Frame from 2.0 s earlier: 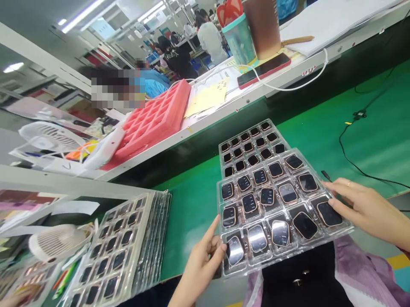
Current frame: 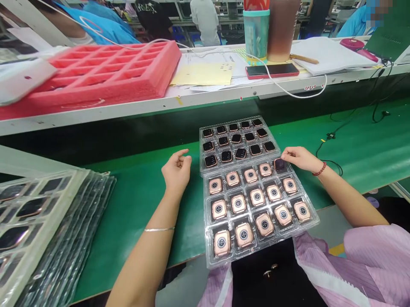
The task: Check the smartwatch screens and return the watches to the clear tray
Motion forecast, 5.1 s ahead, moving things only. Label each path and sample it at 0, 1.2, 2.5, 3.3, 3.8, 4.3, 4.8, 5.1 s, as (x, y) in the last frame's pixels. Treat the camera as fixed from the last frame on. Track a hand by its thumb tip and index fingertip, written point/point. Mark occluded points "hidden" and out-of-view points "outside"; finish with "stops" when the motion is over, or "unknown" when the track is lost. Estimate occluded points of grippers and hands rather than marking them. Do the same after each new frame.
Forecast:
black charging cable: (322, 151) (326, 158) (316, 159) (314, 153) (315, 162) (318, 163) (318, 171) (318, 170)
rose-gold smartwatch: (265, 170) (265, 170) (265, 169) (274, 164) (265, 169) stops
rose-gold smartwatch: (274, 193) (274, 193) (274, 193) (274, 193) (277, 190) (276, 185) hidden hidden
rose-gold smartwatch: (283, 216) (283, 216) (283, 216) (283, 216) (283, 216) (283, 216) (282, 200) (281, 198)
left hand: (189, 157)/(189, 151) (291, 184)/(298, 181) (302, 205)/(294, 202) (271, 171)/(276, 157) (272, 172)/(275, 164) (272, 184)/(279, 177) (281, 205)/(286, 184) (276, 197)/(280, 180)
right hand: (280, 157)/(284, 161) (302, 167)/(301, 172) (276, 168)/(277, 172) (281, 155)/(282, 158) (283, 180)/(288, 186) (285, 172)/(286, 176) (291, 194)/(294, 202) (289, 189)/(290, 195)

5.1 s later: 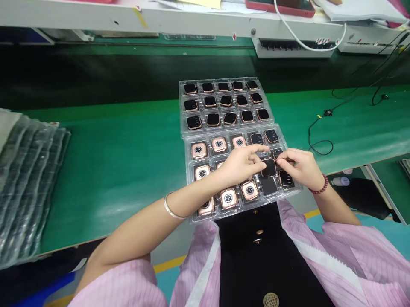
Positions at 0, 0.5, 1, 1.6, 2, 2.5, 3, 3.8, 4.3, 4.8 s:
black charging cable: (311, 143) (307, 134) (308, 130) (305, 134) (304, 136) (301, 143) (302, 144) (303, 145) (305, 138) (296, 138)
rose-gold smartwatch: (268, 168) (269, 187) stops
rose-gold smartwatch: (244, 165) (244, 165) (244, 165) (244, 155) (245, 162) hidden hidden hidden hidden (241, 161)
rose-gold smartwatch: (250, 190) (250, 190) (250, 190) (250, 190) (250, 190) (250, 190) (249, 179) (250, 174) (247, 177) (246, 180)
left hand: (264, 166)/(270, 151) (259, 168)/(264, 158) (239, 143)/(246, 133) (243, 161)/(247, 138) (242, 160)/(251, 154) (248, 187)/(256, 158) (244, 183)/(256, 161) (242, 174)/(250, 152) (242, 175)/(253, 169) (239, 176)/(250, 169)
right hand: (278, 160)/(278, 166) (250, 143)/(254, 147) (251, 132)/(254, 136) (252, 148)/(257, 155) (257, 146)/(261, 149) (258, 173)/(265, 180) (258, 168)/(263, 175) (260, 163)/(263, 168) (258, 167)/(260, 171) (257, 169)/(260, 173)

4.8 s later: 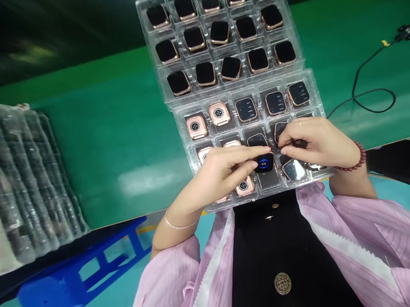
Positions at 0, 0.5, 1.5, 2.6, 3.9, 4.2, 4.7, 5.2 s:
black charging cable: (356, 96) (356, 88) (375, 88) (363, 69) (327, 107) (330, 99) (343, 93) (315, 101)
rose-gold smartwatch: (263, 161) (269, 177) stops
rose-gold smartwatch: (219, 113) (219, 113) (219, 113) (219, 113) (215, 121) stops
rose-gold smartwatch: (235, 149) (235, 149) (235, 149) (235, 149) (235, 149) (235, 148) (226, 133) (215, 113)
left hand: (255, 160)/(270, 150) (257, 151)/(256, 136) (254, 151)/(265, 140) (189, 99)/(199, 96) (218, 122)/(229, 108) (237, 150)/(236, 141) (224, 141)/(232, 130) (195, 92)/(213, 93)
right hand: (280, 149)/(282, 153) (289, 127)/(291, 135) (278, 134)/(282, 140) (242, 112)/(247, 115) (247, 154)/(258, 161) (249, 101)/(256, 110) (252, 91)/(265, 99) (228, 115)/(233, 122)

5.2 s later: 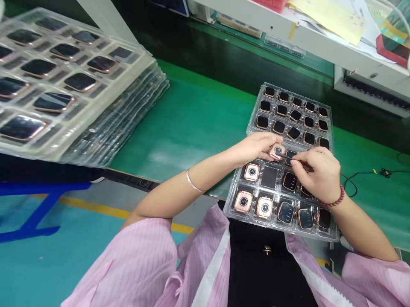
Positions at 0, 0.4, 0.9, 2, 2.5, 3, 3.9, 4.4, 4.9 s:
black charging cable: (348, 179) (356, 175) (362, 177) (353, 190) (342, 175) (348, 174) (349, 180) (343, 186) (346, 201)
rose-gold smartwatch: (277, 152) (287, 159) (283, 161) (271, 178) stops
rose-gold smartwatch: (265, 207) (265, 207) (265, 207) (272, 201) (265, 209) stops
rose-gold smartwatch: (257, 150) (257, 150) (257, 150) (257, 150) (256, 148) (257, 146) (262, 109) (264, 91) (264, 91)
rose-gold smartwatch: (252, 172) (252, 172) (252, 172) (252, 172) (252, 172) (252, 172) (258, 159) (246, 173) (260, 107)
left hand: (277, 138)/(284, 143) (288, 158)/(292, 144) (279, 166)/(294, 153) (269, 200)/(284, 195) (257, 162)/(269, 141) (259, 153)/(266, 137) (258, 169)/(272, 149) (249, 178)/(257, 166) (234, 223)/(251, 164)
right hand: (293, 159)/(292, 164) (299, 154)/(299, 160) (298, 153)/(297, 159) (289, 194)/(288, 201) (265, 149)/(265, 156) (272, 143)/(271, 149) (275, 155)/(276, 164) (263, 189)/(266, 195) (252, 208)/(251, 210)

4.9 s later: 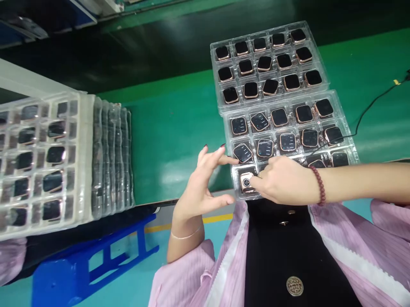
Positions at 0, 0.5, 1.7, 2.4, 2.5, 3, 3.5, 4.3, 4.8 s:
clear tray of smartwatches: (288, 143) (288, 143) (278, 66) (265, 64) stops
black charging cable: (356, 132) (360, 128) (385, 113) (393, 83) (393, 84) (393, 99) (395, 100) (400, 110) (408, 124)
rose-gold smartwatch: (247, 182) (244, 176) (229, 93) stops
rose-gold smartwatch: hidden hidden (317, 116) (317, 116) (317, 116) (317, 111) (318, 112) (322, 109) (322, 109)
left hand: (238, 207)/(227, 146) (246, 189)/(247, 164) (214, 103)/(199, 78) (207, 84)/(207, 83) (210, 87)/(210, 85) (287, 109)/(295, 102) (313, 115)/(323, 101) (324, 134)/(334, 131) (327, 130)/(334, 129)
right hand: (257, 184)/(259, 185) (253, 161)/(261, 165) (345, 64)/(336, 61) (342, 81)/(332, 70) (339, 108)/(334, 111) (337, 104)/(334, 108) (343, 98)/(337, 102) (340, 130)/(340, 136) (361, 166)/(363, 175)

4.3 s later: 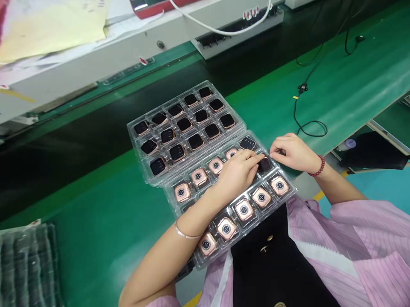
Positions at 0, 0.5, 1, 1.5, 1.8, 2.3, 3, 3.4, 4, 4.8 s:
black charging cable: (299, 125) (306, 136) (303, 133) (285, 124) (276, 120) (273, 125) (273, 123) (277, 134) (279, 141) (281, 138)
rose-gold smartwatch: (245, 174) (245, 174) (245, 174) (245, 174) (245, 174) (245, 174) (245, 174) (244, 163) (247, 171) hidden
rose-gold smartwatch: (261, 197) (261, 197) (261, 197) (261, 197) (261, 197) (261, 197) (261, 197) (261, 197) (261, 197) (262, 183)
left hand: (256, 163)/(265, 156) (254, 162)/(262, 156) (275, 190)/(282, 176) (230, 142)/(238, 138) (225, 140)/(233, 136) (226, 138)/(235, 132) (229, 152)/(235, 143) (243, 169)/(247, 150) (245, 172)/(247, 168) (254, 183)/(258, 169)
right hand: (270, 153)/(273, 157) (294, 181)/(300, 187) (285, 169)/(290, 174) (253, 148)/(255, 151) (240, 147)/(245, 149) (238, 145)/(246, 149) (246, 152)/(252, 154) (250, 156)/(258, 159) (265, 175)/(272, 177) (260, 166)/(264, 168)

